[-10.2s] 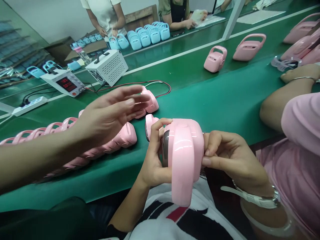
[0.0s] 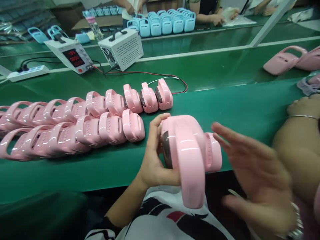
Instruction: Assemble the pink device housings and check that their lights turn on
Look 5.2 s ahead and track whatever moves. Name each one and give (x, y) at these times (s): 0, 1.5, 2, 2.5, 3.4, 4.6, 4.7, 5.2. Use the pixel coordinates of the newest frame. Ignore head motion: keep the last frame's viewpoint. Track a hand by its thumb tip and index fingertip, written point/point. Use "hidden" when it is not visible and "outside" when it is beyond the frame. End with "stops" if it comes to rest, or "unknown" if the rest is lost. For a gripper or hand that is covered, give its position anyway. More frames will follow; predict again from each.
pink speaker with handle: hidden (188, 148) (164, 137) (176, 136) (203, 70) stops
pink speaker with handle: (213, 152) (213, 152) (214, 83) (217, 72) stops
pink speaker with handle: hidden hidden hidden hidden (168, 132) hidden hidden (192, 154)
right hand: (222, 186)/(240, 139) (202, 162)/(228, 131) (215, 67)/(218, 62) (218, 30)/(209, 52) (205, 69)/(205, 72) (211, 149)/(213, 150) (211, 147)/(212, 148) (203, 155)/(213, 153)

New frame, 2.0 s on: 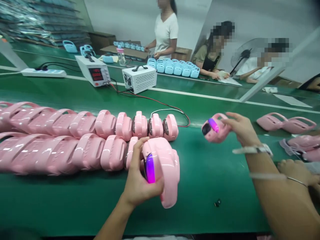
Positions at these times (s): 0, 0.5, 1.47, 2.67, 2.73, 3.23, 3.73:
pink speaker with handle: (161, 168) (174, 170) (207, 112) stops
pink speaker with handle: (217, 128) (217, 117) stops
pink speaker with handle: hidden hidden (171, 168) hidden hidden (199, 206) (202, 215)
left hand: (166, 177)/(150, 140) (183, 174)/(153, 137) (169, 167)/(164, 151) unknown
right hand: (221, 119)/(223, 115) (231, 104)/(221, 113) (211, 116)/(211, 118) (220, 205)/(222, 208) (220, 204)/(221, 205) (211, 212)/(220, 210) (214, 226)/(227, 218)

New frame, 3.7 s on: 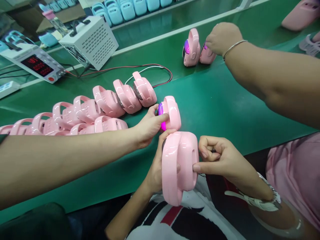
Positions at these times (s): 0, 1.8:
pink speaker with handle: (180, 165) (131, 146)
left hand: (185, 162)/(173, 134) (109, 143)/(117, 130)
right hand: (187, 173)/(208, 159) (177, 105)/(177, 101)

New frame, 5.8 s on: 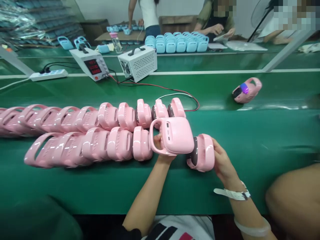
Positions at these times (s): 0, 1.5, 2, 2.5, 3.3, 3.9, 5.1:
pink speaker with handle: hidden hidden (173, 139) (191, 144) (212, 160) (180, 172) (216, 185)
pink speaker with handle: (202, 153) (203, 153) (216, 132) (225, 119) (244, 96) stops
right hand: (202, 146)/(200, 137) (204, 146)/(204, 137) (223, 112)/(227, 123) unknown

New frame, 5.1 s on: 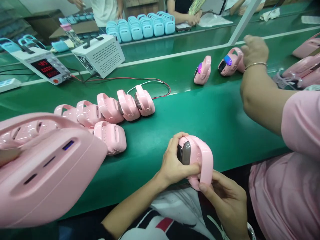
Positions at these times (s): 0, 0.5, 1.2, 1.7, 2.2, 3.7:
pink speaker with handle: (195, 160) (173, 156) (172, 142) (192, 83) (192, 77) (200, 73)
left hand: (199, 166)/(188, 138) (176, 158)/(168, 135) (169, 140)/(157, 127) (167, 120)/(170, 121) (167, 121)/(172, 124) unknown
right hand: (193, 180)/(193, 180) (195, 157)/(191, 162) (175, 152)/(177, 150) (185, 62)/(185, 66) (179, 64)/(179, 71) unknown

